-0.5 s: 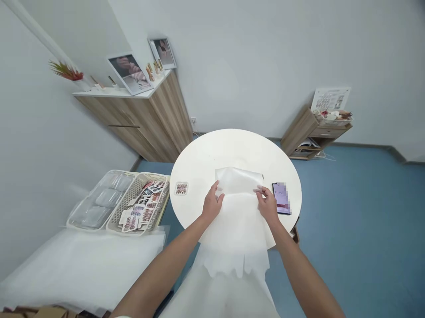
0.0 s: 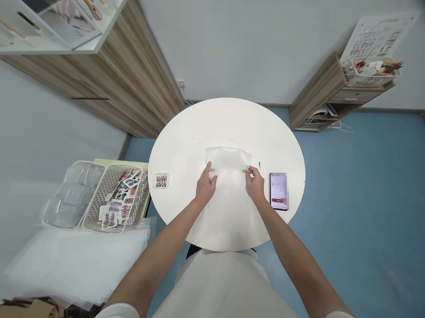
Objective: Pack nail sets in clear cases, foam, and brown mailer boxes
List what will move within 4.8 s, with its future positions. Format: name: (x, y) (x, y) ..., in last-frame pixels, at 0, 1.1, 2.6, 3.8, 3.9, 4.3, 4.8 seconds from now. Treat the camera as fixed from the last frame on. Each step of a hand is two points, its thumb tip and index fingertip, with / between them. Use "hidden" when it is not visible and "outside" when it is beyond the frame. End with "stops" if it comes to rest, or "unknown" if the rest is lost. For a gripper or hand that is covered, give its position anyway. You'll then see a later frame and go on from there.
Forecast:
white foam sheet: (228, 197) (223, 203) (198, 210) (220, 218) (218, 218) (217, 223) (220, 213)
clear case with nail set: (161, 181) (161, 181) (198, 195) (223, 209) stops
left hand: (215, 180)/(209, 166) (213, 211)/(214, 198) (189, 209)/(193, 194) (211, 236)/(214, 224) (210, 237)/(213, 225) (202, 222)/(207, 222) (203, 210)/(204, 212)
right hand: (248, 177)/(246, 171) (233, 205)/(234, 192) (207, 216)/(206, 197) (225, 230)/(223, 226) (227, 227)/(223, 225) (224, 237)/(227, 223) (238, 214)/(238, 219)

